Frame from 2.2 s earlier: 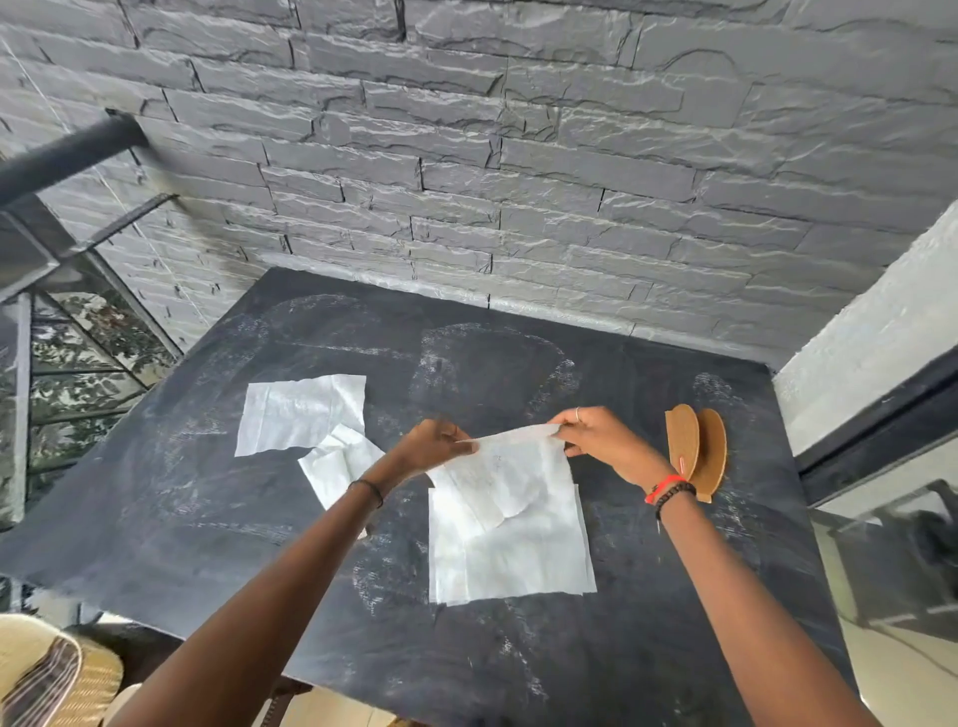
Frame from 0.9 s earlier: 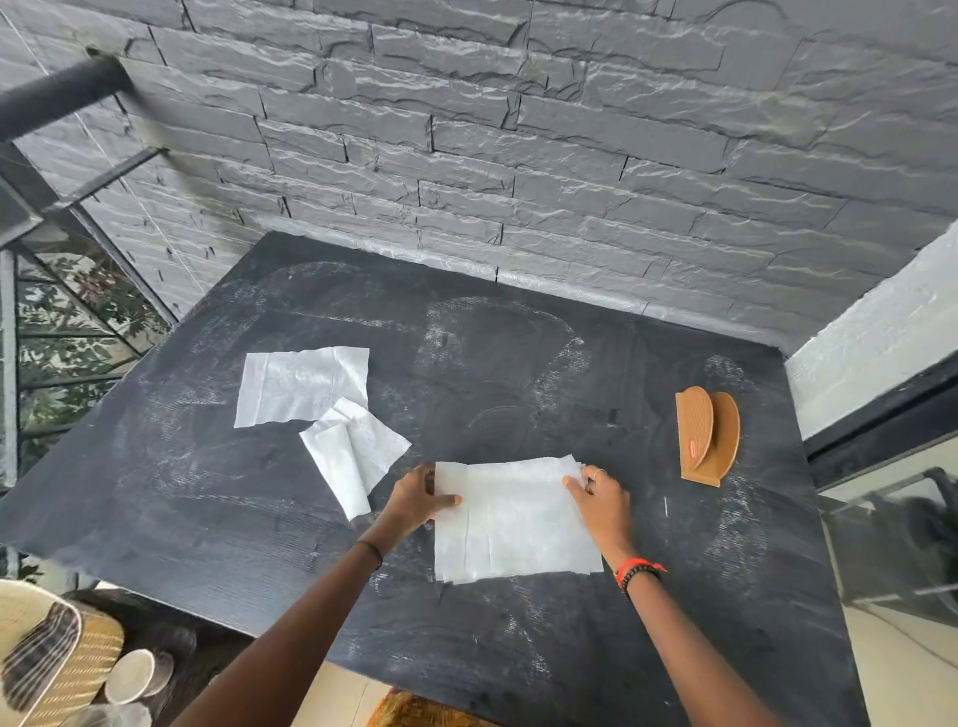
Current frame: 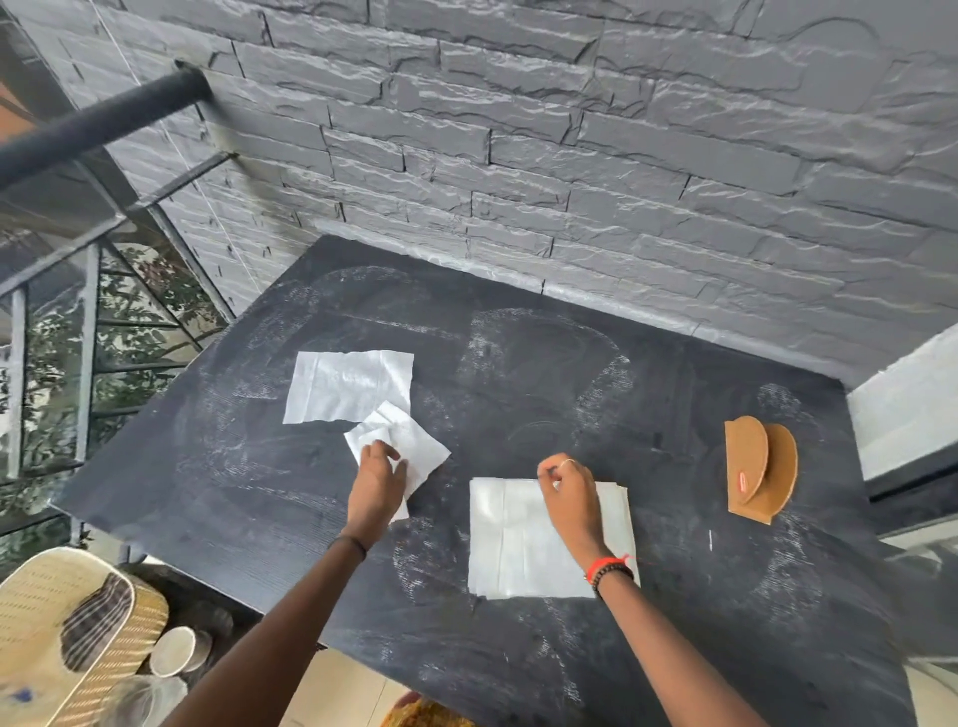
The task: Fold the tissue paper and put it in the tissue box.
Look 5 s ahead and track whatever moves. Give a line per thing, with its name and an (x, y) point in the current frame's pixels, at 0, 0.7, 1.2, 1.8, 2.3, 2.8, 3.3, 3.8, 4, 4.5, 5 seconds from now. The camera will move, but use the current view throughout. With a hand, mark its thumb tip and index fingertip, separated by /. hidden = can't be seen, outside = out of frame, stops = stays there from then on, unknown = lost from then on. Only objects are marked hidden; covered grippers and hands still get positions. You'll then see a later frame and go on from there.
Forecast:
white tissue sheet: (401, 447) (381, 449) (386, 447) (435, 476) (536, 507) (552, 531) (546, 539) (543, 548) stops
white tissue sheet: (349, 385) (349, 385) (349, 385) (349, 385) (349, 385) (349, 385) (349, 385) (349, 385) (349, 385) (362, 375) (370, 363)
left hand: (403, 465)/(393, 460) (382, 460)/(368, 467) (371, 438)/(360, 447) (395, 460)/(403, 456) (470, 478)/(470, 464) (494, 509)/(485, 485) (482, 521)/(473, 486) (391, 417)/(390, 426) (344, 413)/(341, 419) (352, 414)/(331, 409) (362, 399)/(354, 400)
right hand: (544, 474)/(537, 477) (434, 433)/(438, 422) (438, 432)/(443, 432) (510, 474)/(497, 463) (615, 517)/(606, 482) (625, 569)/(618, 537) (622, 566)/(617, 547) (539, 450)/(530, 453) (489, 416)/(477, 415) (446, 386)/(455, 383) (459, 383)/(458, 381)

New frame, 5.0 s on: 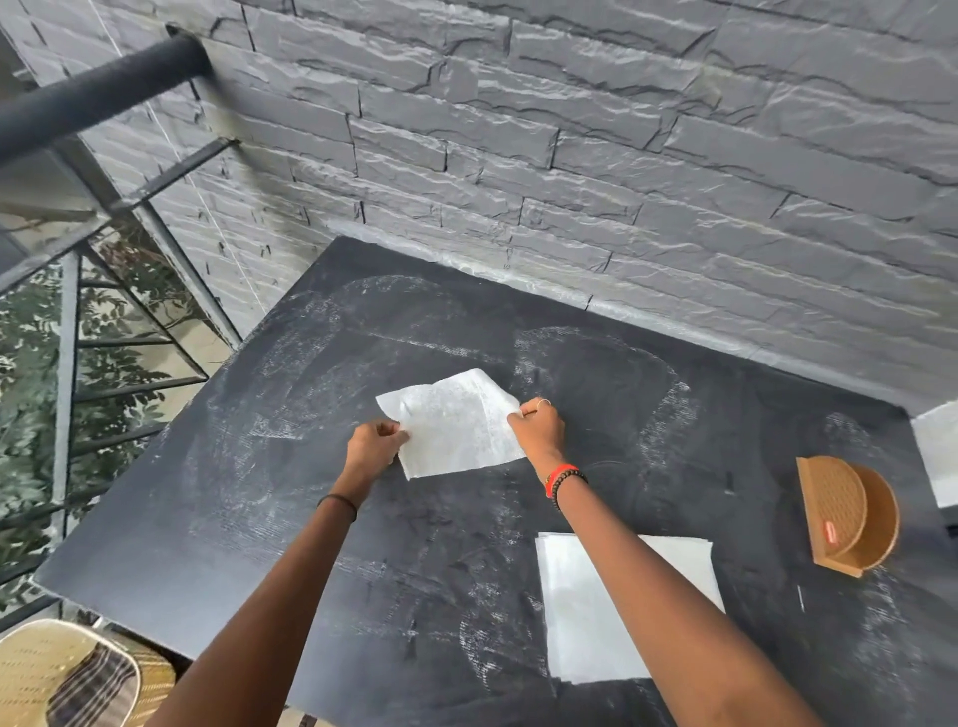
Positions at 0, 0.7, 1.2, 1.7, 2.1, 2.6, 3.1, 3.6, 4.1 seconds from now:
white tissue sheet: (454, 424) (596, 470) (686, 519) (649, 602) (642, 608) (633, 611) (645, 610) (656, 608) hidden
stack of white tissues: (609, 612) (609, 612) (609, 612) (609, 612) (609, 612) (609, 612) (631, 600) (642, 597) (656, 601)
left hand: (406, 438)/(399, 441) (535, 454)/(531, 423) (611, 502)/(608, 466) (579, 608)/(572, 561) (561, 617)/(550, 567) (555, 575)/(536, 542) (571, 560)/(551, 527) (588, 564)/(577, 551) (660, 506)/(635, 531)
right hand: (517, 420)/(517, 418) (658, 470)/(664, 463) (759, 536)/(765, 525) (724, 618)/(728, 613) (719, 630)/(724, 623) (634, 603)/(638, 570) (574, 611)/(587, 570) (535, 643)/(583, 617) (682, 609)/(685, 591)

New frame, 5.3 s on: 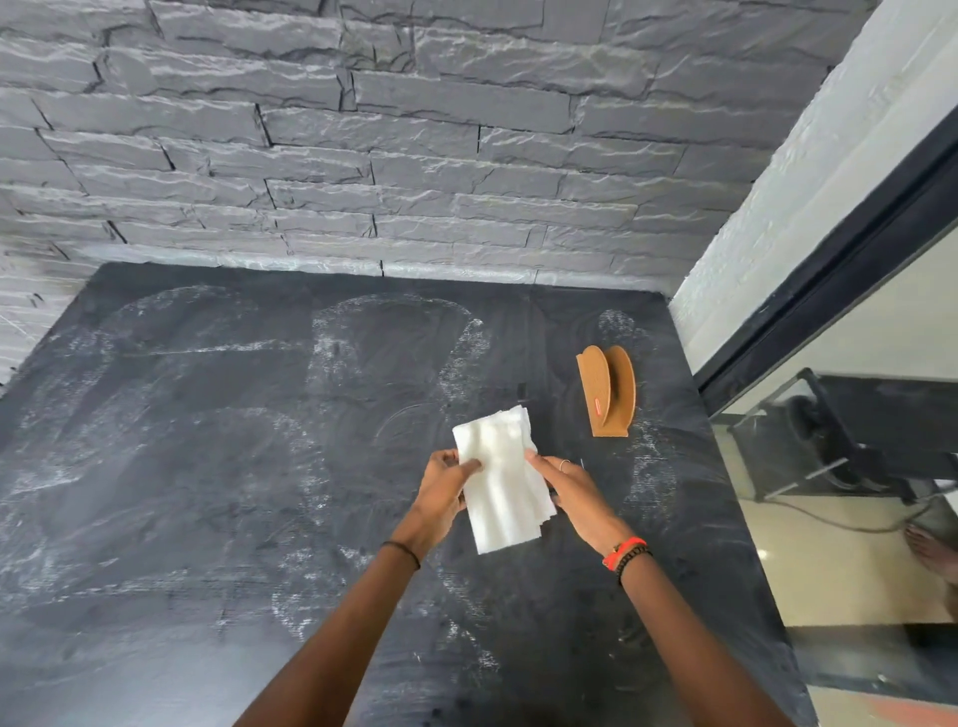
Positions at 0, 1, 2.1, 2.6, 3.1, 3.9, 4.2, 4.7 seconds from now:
stack of white tissues: (503, 480) (637, 367) (624, 386) (623, 385) (579, 378) (227, 492) outside outside
brown tissue holder: (606, 390) (606, 390) (606, 390) (603, 389) (560, 386) (188, 532) outside outside
left hand: (483, 467)/(480, 462) (581, 375)/(578, 368) (588, 377)/(585, 374) (597, 385)/(596, 375) (555, 380)/(554, 368) (181, 515)/(186, 483) outside outside
right hand: (524, 455)/(518, 473) (645, 352)/(659, 338) (650, 339)/(647, 350) (636, 375)/(626, 370) (590, 367)/(583, 358) (249, 469)/(231, 468) (31, 655)/outside outside

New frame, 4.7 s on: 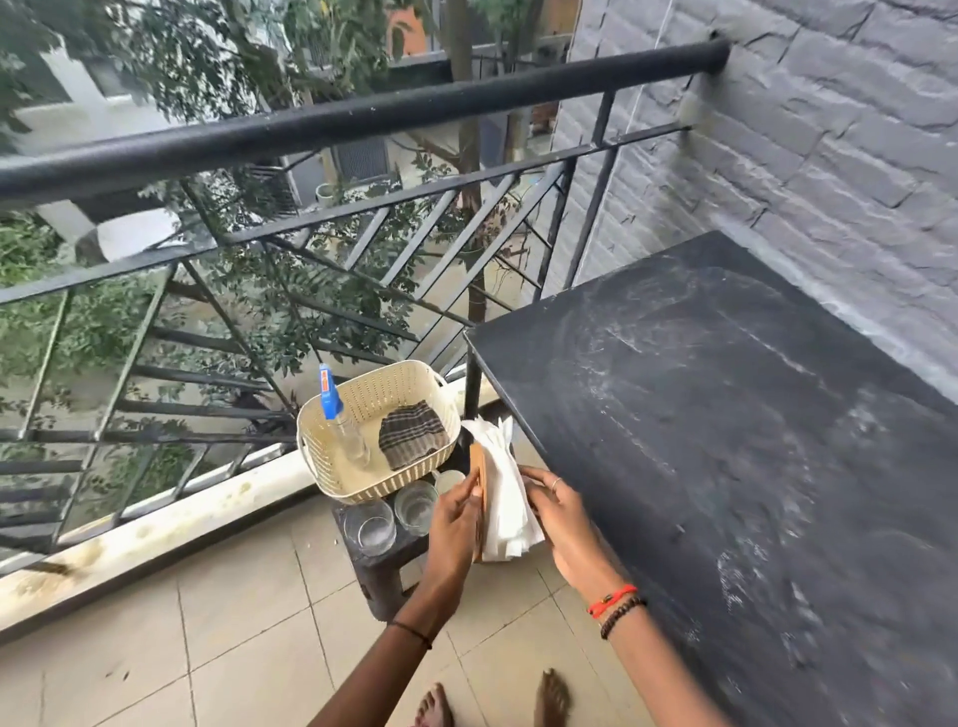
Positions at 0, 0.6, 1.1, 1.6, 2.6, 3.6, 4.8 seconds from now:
stack of white tissues: (504, 492) (472, 506) (498, 488) (480, 474) (485, 473) (461, 474) (475, 475)
brown tissue holder: (481, 499) (459, 504) (484, 487) (474, 482) (475, 479) (450, 486) (459, 478)
left hand: (477, 493)/(483, 464) (452, 512)/(458, 490) (477, 506)/(479, 487) (470, 506)/(469, 489) (466, 509)/(474, 509) (437, 529)/(445, 527) (442, 531)/(448, 531)
right hand: (523, 481)/(512, 471) (482, 499)/(480, 494) (507, 479)/(504, 487) (492, 470)/(485, 477) (502, 474)/(500, 480) (473, 473)/(468, 471) (483, 475)/(484, 472)

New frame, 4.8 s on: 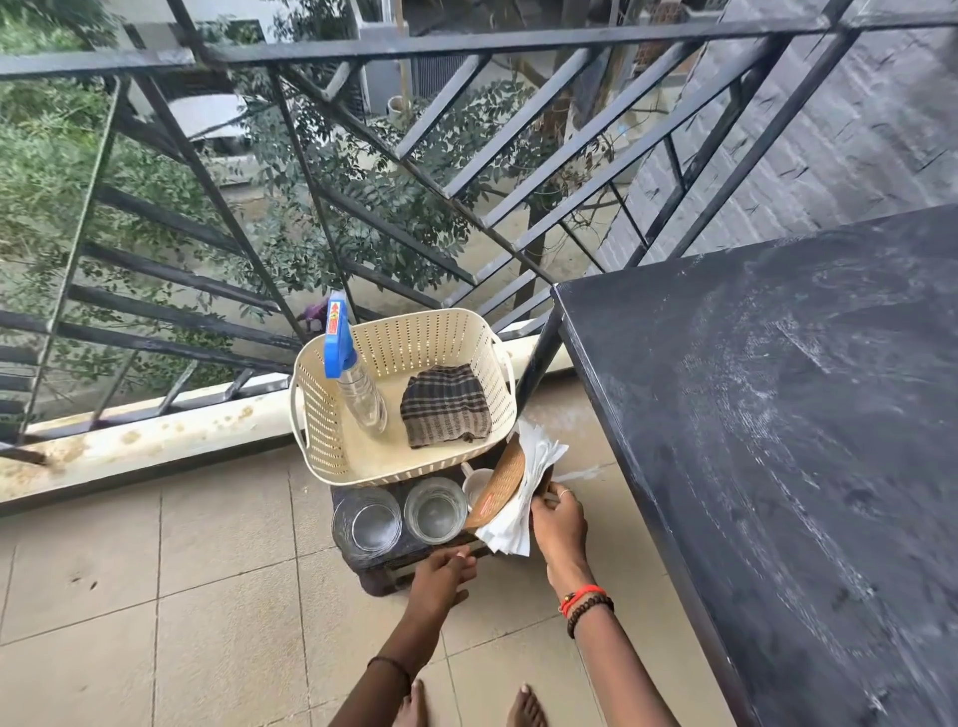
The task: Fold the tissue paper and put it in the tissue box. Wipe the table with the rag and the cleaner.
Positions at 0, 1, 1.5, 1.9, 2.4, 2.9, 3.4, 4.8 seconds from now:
stack of white tissues: (524, 490) (489, 519) (444, 499) stops
brown tissue holder: (500, 486) (471, 497) (461, 529) (452, 524) (448, 525) (454, 517) stops
left hand: (464, 555)/(472, 558) (390, 599)/(392, 595) (374, 576)/(376, 581) (373, 581)/(379, 581) (367, 579)/(373, 584) (261, 492)/(251, 518) (348, 412)/(299, 371) (365, 352)/(351, 333)
right hand: (535, 493)/(536, 486) (493, 534)/(504, 520) (435, 524)/(485, 507) (419, 521)/(474, 501) (417, 515)/(477, 495) (489, 502)/(521, 492) (467, 375)/(465, 379) (445, 408)/(441, 377)

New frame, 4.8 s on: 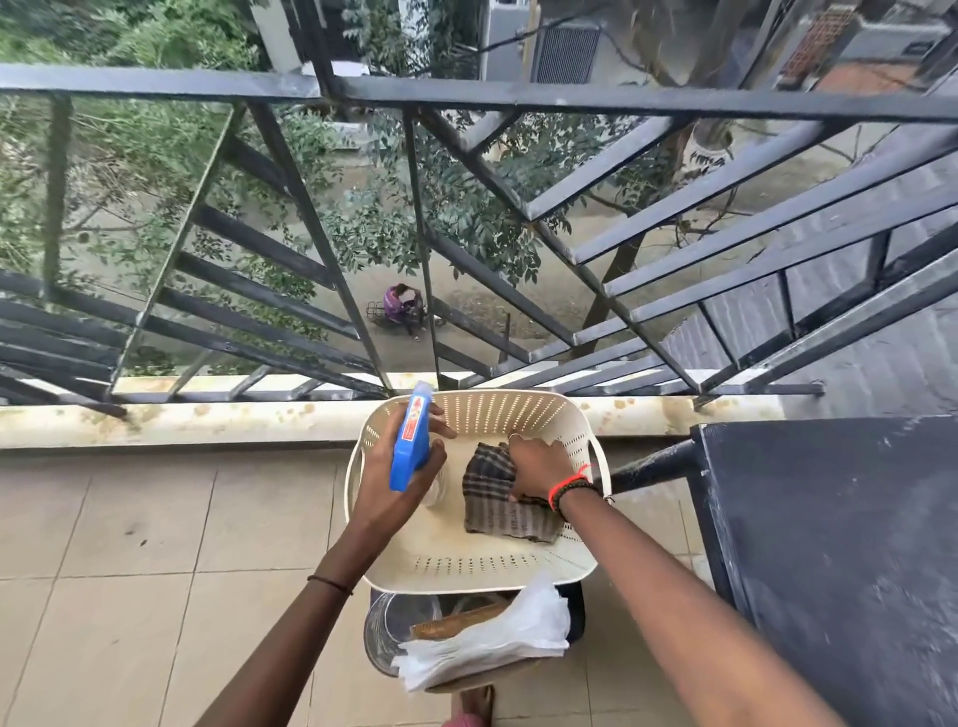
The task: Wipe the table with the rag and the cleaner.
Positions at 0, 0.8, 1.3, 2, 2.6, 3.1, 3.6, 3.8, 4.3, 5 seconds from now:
clear spray bottle with blue nozzle: (418, 457) (421, 439) (528, 635) hidden hidden outside outside outside outside outside
dark checkered rag: (507, 493) (541, 485) (813, 712) outside outside outside outside outside outside outside
left hand: (442, 444)/(431, 417) (459, 427)/(452, 372) (683, 646)/(652, 526) unknown
right hand: (514, 491)/(515, 451) (534, 471)/(548, 449) (855, 654)/(833, 605) outside outside outside outside outside outside outside

